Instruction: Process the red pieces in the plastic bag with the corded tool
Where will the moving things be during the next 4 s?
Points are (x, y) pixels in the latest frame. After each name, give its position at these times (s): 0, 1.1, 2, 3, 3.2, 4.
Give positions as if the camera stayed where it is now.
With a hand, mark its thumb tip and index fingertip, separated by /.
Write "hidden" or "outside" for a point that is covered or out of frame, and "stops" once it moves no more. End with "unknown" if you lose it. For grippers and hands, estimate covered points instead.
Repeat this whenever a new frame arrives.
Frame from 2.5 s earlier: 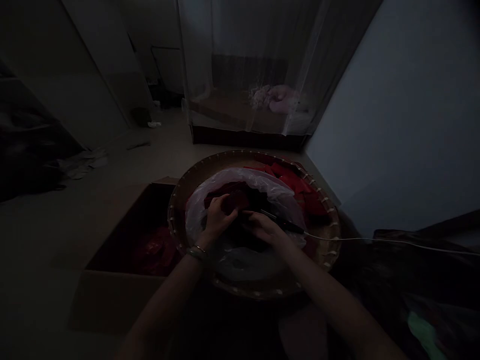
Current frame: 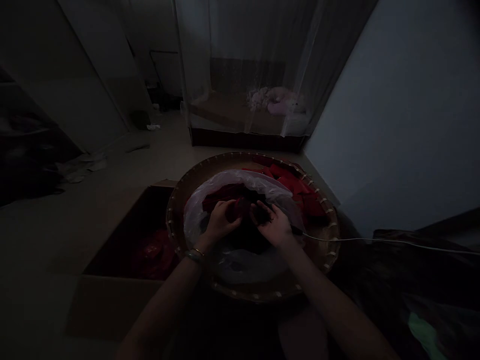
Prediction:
red foil pouch: (236, 209) (236, 211) (235, 210) (237, 210) (239, 211) (246, 223)
left hand: (239, 217)/(237, 202) (240, 218)/(237, 203) (238, 217)/(235, 202) (240, 219)/(237, 203) (243, 220)/(237, 202) (248, 222)/(249, 222)
right hand: (271, 206)/(261, 202) (261, 200)/(253, 197) (255, 233)/(249, 229) (247, 211)/(248, 205) (250, 211)/(247, 209) (251, 211)/(256, 220)

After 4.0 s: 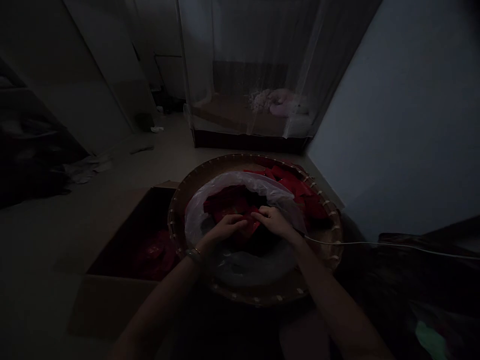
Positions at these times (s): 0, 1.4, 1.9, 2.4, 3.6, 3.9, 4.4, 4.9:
red foil pouch: (247, 225) (248, 210) (251, 222) (253, 225) (245, 213) (249, 213) (257, 225) (257, 225)
black corded heat sealer: (297, 233) (297, 233) (297, 233) (297, 233) (273, 223) (284, 210) (280, 212) (279, 213)
left hand: (249, 224)/(250, 224) (249, 214)/(248, 211) (255, 231)/(253, 225) (250, 243)/(252, 233) (252, 224)/(251, 218) (254, 228)/(252, 221) (255, 244)/(255, 239) (254, 242)/(253, 239)
right hand: (252, 213)/(257, 222) (267, 209)/(265, 208) (249, 205)/(253, 212) (252, 206)/(255, 213) (272, 230)/(268, 220) (275, 218)/(273, 204) (267, 215)/(264, 209) (267, 215)/(266, 208)

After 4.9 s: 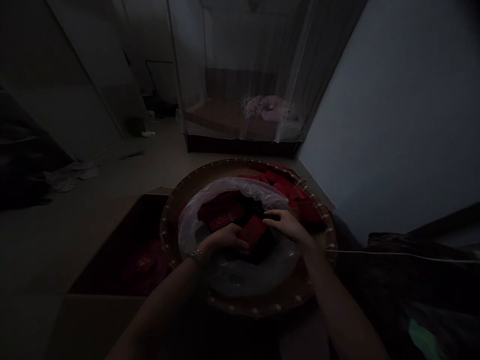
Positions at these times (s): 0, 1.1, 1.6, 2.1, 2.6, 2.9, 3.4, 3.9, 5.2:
red foil pouch: (253, 232) (252, 232) (245, 217) (255, 238) hidden hidden hidden hidden hidden
red foil pouch: hidden hidden hidden hidden hidden (227, 211) (226, 212) (252, 226) (251, 215)
black corded heat sealer: (275, 218) (274, 218) (273, 226) (271, 232) stops
left hand: (251, 249)/(250, 246) (251, 249)/(249, 244) (247, 235)/(246, 230) (249, 253)/(251, 249) unknown
right hand: (263, 221)/(262, 214) (263, 222)/(263, 216) (266, 231)/(266, 220) (259, 214)/(265, 225) (276, 203)/(263, 210) (264, 210)/(257, 219) (258, 217)/(254, 224) (257, 222)/(255, 207) (259, 217)/(258, 216)

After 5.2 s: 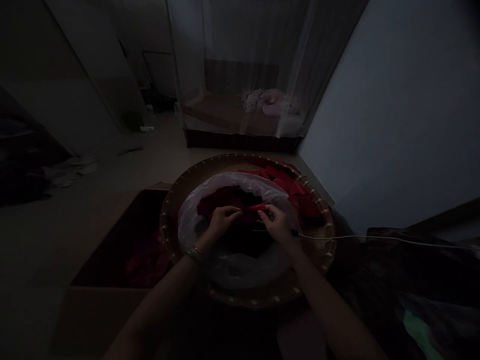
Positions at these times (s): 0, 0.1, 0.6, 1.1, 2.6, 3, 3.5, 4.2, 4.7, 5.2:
red foil pouch: (251, 210) (252, 211) (253, 213) (252, 219) (238, 212) (238, 215) stops
left hand: (241, 213)/(242, 212) (242, 214)/(242, 213) (240, 211)/(239, 212) (248, 229)/(251, 210) (241, 220)/(242, 200) (241, 222)/(243, 206) stops
right hand: (258, 211)/(257, 211) (254, 215)/(252, 212) (257, 213)/(250, 210) (259, 209)/(246, 217) (257, 252)/(244, 237) (257, 248)/(245, 236) (258, 229)/(253, 219) (271, 193)/(258, 195) (262, 195)/(247, 198) (253, 213)/(246, 200)

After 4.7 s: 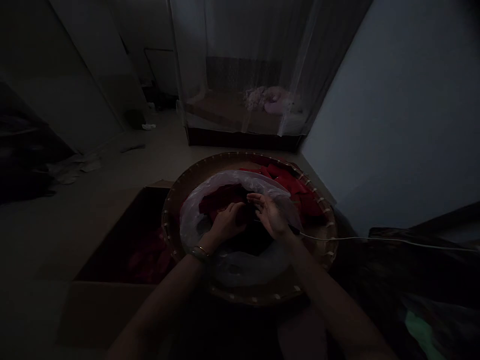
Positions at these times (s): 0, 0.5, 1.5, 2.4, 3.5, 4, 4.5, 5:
red foil pouch: (241, 215) (241, 215) (242, 214) (246, 210) (250, 224) (251, 224) (243, 214) (247, 216)
black corded heat sealer: (288, 228) (288, 228) (288, 228) (288, 228) (288, 228) (288, 228) (271, 221) (281, 210)
left hand: (243, 224)/(245, 206) (243, 223)/(245, 205) (244, 224)/(244, 204) (249, 223)/(247, 215) (253, 236)/(250, 232) (253, 231)/(252, 230) (249, 225)/(246, 217) (248, 232)/(250, 222)
right hand: (265, 194)/(248, 196) (255, 211)/(248, 198) (245, 220)/(243, 220) (253, 208)/(254, 204) (247, 212)/(253, 216) (261, 201)/(260, 214) (270, 228)/(264, 216) (271, 215)/(269, 206)

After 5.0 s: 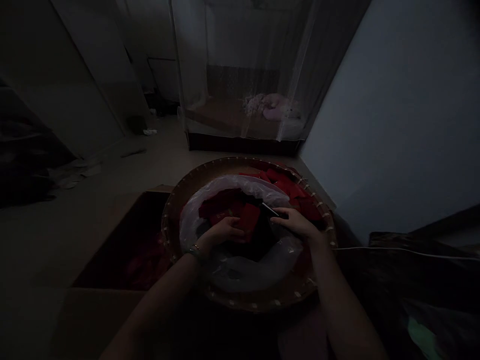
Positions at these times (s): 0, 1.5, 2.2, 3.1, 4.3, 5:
red foil pouch: (246, 221) (251, 229) (252, 230) (242, 211) (164, 201) hidden
black corded heat sealer: (279, 214) (273, 224) (276, 218) (278, 222) (272, 229) (272, 229)
left hand: (248, 236)/(249, 226) (250, 244)/(252, 239) (251, 244)/(253, 238) (245, 224)/(244, 219) (215, 198)/(222, 198) (223, 216)/(226, 215)
right hand: (271, 220)/(268, 211) (262, 233)/(260, 220) (267, 220)/(265, 213) (271, 230)/(269, 218) unknown

